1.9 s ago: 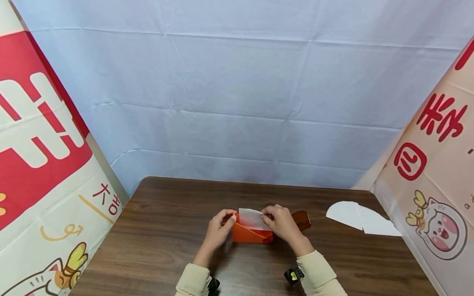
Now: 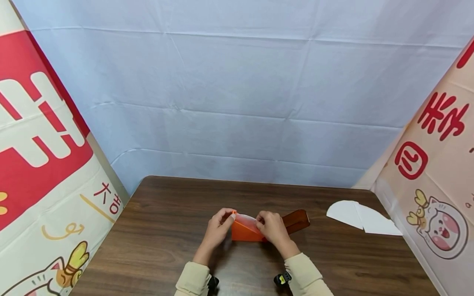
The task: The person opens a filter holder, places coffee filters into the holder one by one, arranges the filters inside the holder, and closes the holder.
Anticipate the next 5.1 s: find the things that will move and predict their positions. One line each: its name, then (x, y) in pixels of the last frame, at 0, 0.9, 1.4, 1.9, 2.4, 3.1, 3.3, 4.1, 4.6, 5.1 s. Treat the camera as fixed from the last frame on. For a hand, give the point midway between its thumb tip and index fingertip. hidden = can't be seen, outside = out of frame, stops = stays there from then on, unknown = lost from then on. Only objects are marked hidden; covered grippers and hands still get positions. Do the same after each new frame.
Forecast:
right hand: (261, 222) (268, 222) (274, 220) (289, 212) (302, 204) (315, 204) (319, 207) (327, 211) (330, 213) (335, 211)

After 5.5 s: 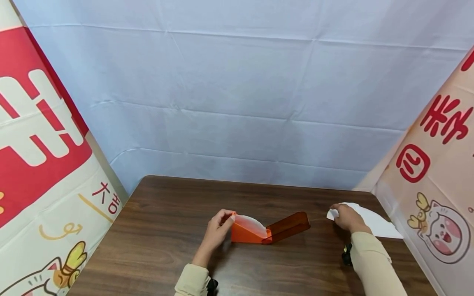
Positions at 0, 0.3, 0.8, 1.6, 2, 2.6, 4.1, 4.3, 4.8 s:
white paper coffee filter: (350, 208) (340, 213) (334, 221) (331, 222) (329, 221) (320, 212) (321, 207) (320, 207) (314, 203)
right hand: (340, 213) (340, 211) (338, 211) (337, 216) (334, 213) (331, 201) (335, 203) (334, 202) (330, 199)

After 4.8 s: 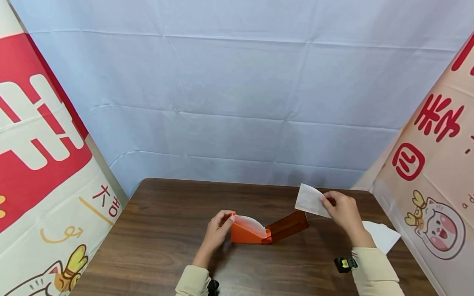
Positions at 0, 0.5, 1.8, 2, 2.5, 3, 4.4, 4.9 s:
white paper coffee filter: (311, 201) (307, 199) (290, 196) (286, 196) (279, 199) (269, 206) (262, 212) (260, 216)
right hand: (328, 198) (324, 196) (309, 193) (305, 194) (297, 197) (288, 204) (279, 210) (277, 214)

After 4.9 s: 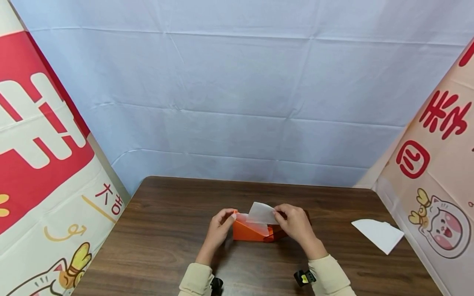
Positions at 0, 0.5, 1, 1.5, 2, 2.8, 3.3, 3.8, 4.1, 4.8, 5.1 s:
white paper coffee filter: (261, 215) (259, 217) (257, 219) (254, 220) (251, 221) (248, 221) (248, 221) (250, 221) hidden hidden hidden
right hand: (279, 213) (276, 216) (273, 220) (270, 222) (266, 224) (260, 223) (260, 223) (265, 224) (267, 226) (275, 221) (281, 217)

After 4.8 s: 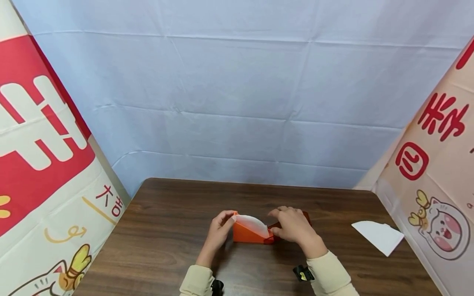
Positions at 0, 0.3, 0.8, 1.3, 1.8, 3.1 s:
right hand: (275, 223) (281, 219) (292, 215) (300, 216) (309, 217) (329, 222)

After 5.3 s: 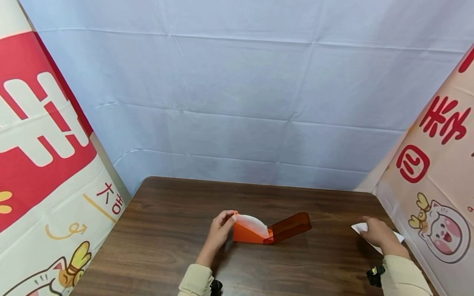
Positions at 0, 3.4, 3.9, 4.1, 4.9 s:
white paper coffee filter: (372, 234) (372, 223) (369, 220) (369, 219) (359, 219)
right hand: (365, 226) (386, 223) (382, 218) (383, 217) (377, 216)

